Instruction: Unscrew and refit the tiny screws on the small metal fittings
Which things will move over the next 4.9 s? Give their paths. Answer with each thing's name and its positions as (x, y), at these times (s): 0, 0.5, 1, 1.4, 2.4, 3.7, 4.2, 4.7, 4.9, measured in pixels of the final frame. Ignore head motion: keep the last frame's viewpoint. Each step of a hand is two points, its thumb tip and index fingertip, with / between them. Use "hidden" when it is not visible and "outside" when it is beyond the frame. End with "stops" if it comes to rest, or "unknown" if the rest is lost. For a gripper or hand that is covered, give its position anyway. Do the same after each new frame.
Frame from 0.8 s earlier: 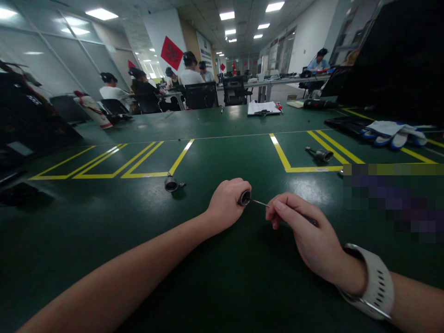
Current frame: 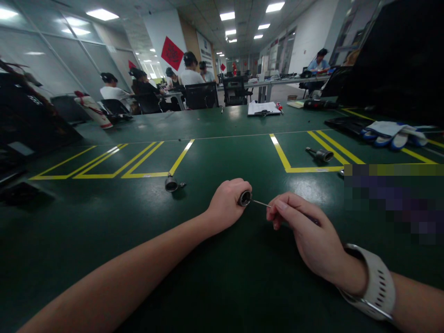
small dark metal fitting: (245, 197) (243, 199) (245, 200) (244, 198) (244, 200) (239, 204) stops
left hand: (248, 196)/(248, 199) (253, 198)/(249, 201) (248, 198)/(250, 201) (251, 197)/(247, 199) (255, 201)/(249, 203) (252, 205)/(244, 207) stops
right hand: (276, 202)/(269, 214) (280, 195)/(278, 209) (279, 200)/(275, 214) (279, 196)/(274, 209) (275, 196)/(271, 209) (277, 205)/(274, 217) (276, 206)/(271, 218) (274, 211)/(269, 221) (274, 215)/(269, 224)

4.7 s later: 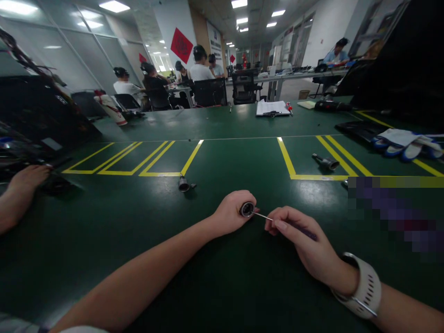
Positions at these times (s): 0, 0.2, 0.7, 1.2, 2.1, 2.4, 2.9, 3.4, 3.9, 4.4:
purple-handled precision screwdriver: (283, 224) (283, 226) (283, 233) (282, 229) (284, 225) (282, 227) (276, 237) (278, 235) (287, 238) (263, 235)
small dark metal fitting: (247, 209) (247, 209) (247, 214) (249, 215) (252, 213) (244, 204) (235, 210) (236, 220) (234, 219) (234, 211)
tiny dark screw: hidden hidden hidden hidden hidden (249, 216) (243, 227) stops
left hand: (259, 211)/(252, 212) (260, 212)/(252, 213) (259, 217)/(252, 218) (259, 218)/(253, 219) (258, 218)/(255, 216) (254, 210)/(248, 207) (248, 216)/(240, 213) (245, 232)/(248, 228) (243, 236)/(246, 228) (248, 219)/(241, 215)
right hand: (276, 222)/(272, 229) (276, 226)/(271, 232) (277, 230)/(270, 234) (283, 222)/(280, 232) (287, 218)/(287, 230) (281, 218)/(282, 230) (268, 231)/(265, 245) (269, 232)/(268, 244) (286, 229)/(286, 245) (251, 236)/(253, 244)

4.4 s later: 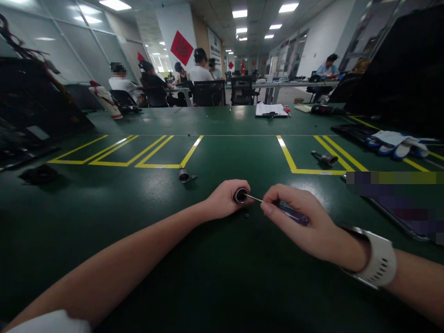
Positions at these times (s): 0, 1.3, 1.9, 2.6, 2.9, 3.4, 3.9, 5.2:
right hand: (264, 209)/(266, 217) (269, 208)/(270, 221) (272, 206)/(272, 219) (277, 196)/(277, 207) (274, 200)/(273, 211) (275, 195)/(274, 205) (276, 193)/(278, 202) (279, 192)/(282, 202)

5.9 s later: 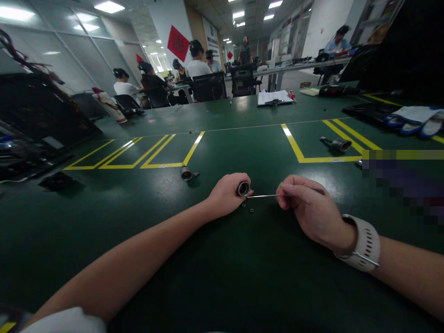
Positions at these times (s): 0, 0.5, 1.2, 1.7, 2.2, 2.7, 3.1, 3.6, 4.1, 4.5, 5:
purple-handled precision screwdriver: (285, 195) (275, 204) (276, 207) (281, 199) (281, 197) (278, 193) (280, 200) (276, 191) (280, 193) (278, 193) (281, 199)
right hand: (281, 185)/(284, 197) (265, 207)/(260, 211) (266, 207)/(261, 212) (272, 197)/(266, 204) (274, 192)/(267, 201) (274, 186)/(268, 196) (271, 195)/(264, 204) (275, 184)/(268, 193) (274, 186)/(267, 197) (277, 182)/(274, 195) (270, 191)/(266, 203)

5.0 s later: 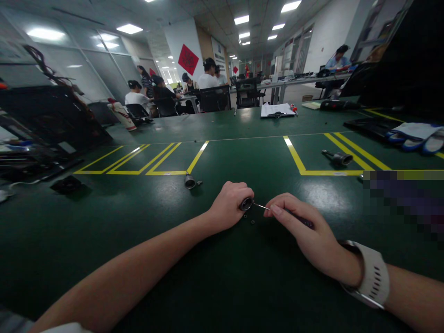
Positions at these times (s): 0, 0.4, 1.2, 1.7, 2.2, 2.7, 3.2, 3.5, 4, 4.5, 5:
purple-handled precision screwdriver: (282, 215) (278, 204) (278, 210) (281, 197) (272, 191) (225, 215) (240, 180) (272, 160) (297, 156) (292, 152) (276, 159)
small dark metal fitting: (246, 203) (244, 202) (240, 196) (241, 196) (242, 198) (217, 195) (237, 174) hidden hidden hidden (299, 155)
small dark metal fitting: (191, 183) (191, 183) (191, 183) (191, 183) (191, 183) (191, 183) (198, 180) (197, 181) (210, 188) (226, 198) (234, 207)
left hand: (250, 202)/(249, 205) (254, 204)/(249, 204) (251, 200)/(246, 199) (257, 201)/(251, 197) (251, 204)/(254, 200) (193, 159)/(193, 163) (206, 182)/(204, 184) (206, 181)/(201, 184) (211, 180)/(201, 189) (257, 213)/(249, 221) (278, 231)/(272, 219)
right hand: (272, 206)/(268, 218) (278, 195)/(275, 203) (273, 200)/(271, 213) (270, 198)/(266, 196) (260, 196)/(254, 192) (219, 233)/(216, 220) (243, 191)/(236, 191) (270, 165)/(267, 168) (293, 157)/(292, 157) (290, 155)/(285, 153) (268, 160)/(264, 158)

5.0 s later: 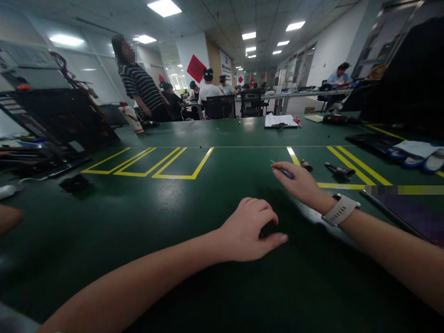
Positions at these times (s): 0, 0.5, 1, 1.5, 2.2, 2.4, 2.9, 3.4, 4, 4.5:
purple-handled precision screwdriver: (282, 170) (291, 215) (290, 225) (300, 232) (281, 232) (280, 233) (288, 227) (293, 221) (283, 250) (275, 232)
small dark metal fitting: (240, 215) (251, 227) (252, 200) (253, 199) (253, 203) (251, 203) (250, 202) stops
left hand: (285, 241)/(278, 228) (249, 241)/(262, 225) (254, 211)/(258, 193) (256, 210)/(258, 192) (256, 208)/(255, 196) (255, 206)/(254, 197) (253, 205)/(252, 195) (252, 206)/(252, 193) stops
right hand: (275, 170)/(270, 168) (278, 198)/(290, 223) (267, 214)/(279, 240) (281, 221)/(283, 239) (269, 229)/(263, 233) (269, 230)/(263, 234) (274, 221)/(272, 234) (273, 207)/(286, 231) (262, 244)/(267, 255) (268, 233)/(256, 226)

